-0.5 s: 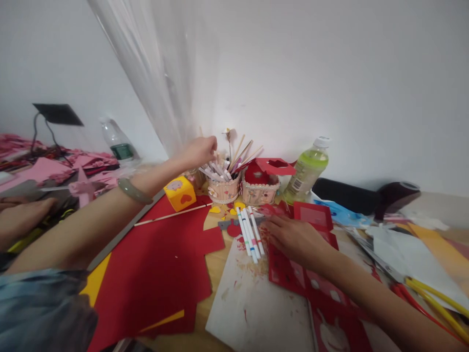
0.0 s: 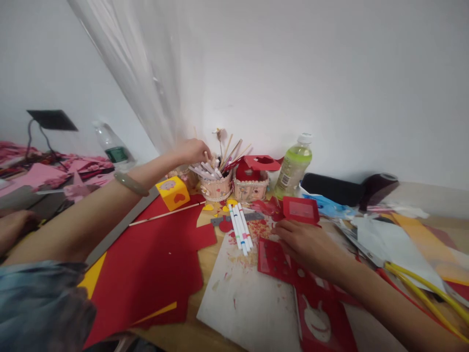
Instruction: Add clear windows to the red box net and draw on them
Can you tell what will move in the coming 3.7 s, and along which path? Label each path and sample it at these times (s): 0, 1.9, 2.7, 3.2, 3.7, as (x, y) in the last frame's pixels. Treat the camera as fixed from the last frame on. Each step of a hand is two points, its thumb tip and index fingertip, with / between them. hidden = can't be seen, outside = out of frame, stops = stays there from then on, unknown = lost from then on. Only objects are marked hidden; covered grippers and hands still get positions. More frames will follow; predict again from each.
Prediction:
white marker with yellow band and pink tip: hidden outside (348, 268) (346, 269) (344, 266)
left hand: (205, 162)/(209, 160) (304, 308)/(297, 305) (312, 305)/(308, 298) (312, 307)/(307, 299) (309, 309)/(308, 299)
right hand: (286, 238)/(276, 239) (425, 297)/(419, 310) (314, 252)/(325, 263) stops

